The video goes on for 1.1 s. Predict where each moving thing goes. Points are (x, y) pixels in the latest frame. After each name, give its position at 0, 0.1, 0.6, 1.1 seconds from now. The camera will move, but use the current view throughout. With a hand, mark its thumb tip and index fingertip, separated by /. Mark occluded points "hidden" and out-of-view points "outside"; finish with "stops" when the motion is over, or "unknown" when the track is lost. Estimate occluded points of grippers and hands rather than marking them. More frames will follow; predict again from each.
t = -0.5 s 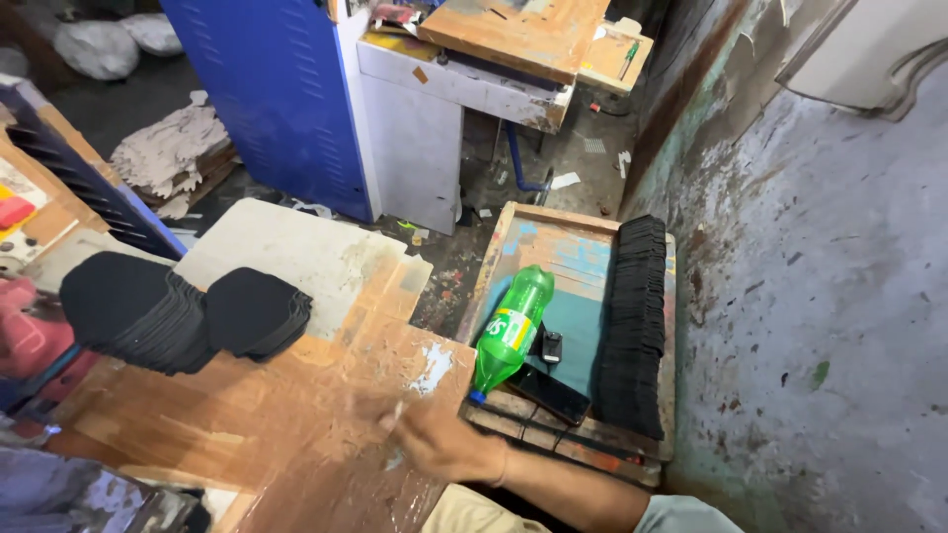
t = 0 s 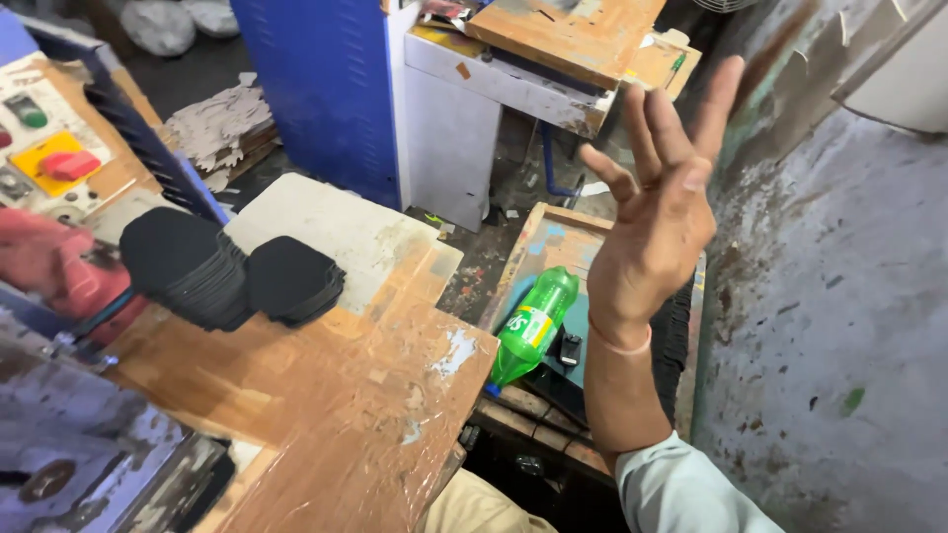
right hand: (700, 169)/(655, 101) (701, 175)/(663, 99) (466, 258)/(451, 238) (352, 431)/(346, 428)

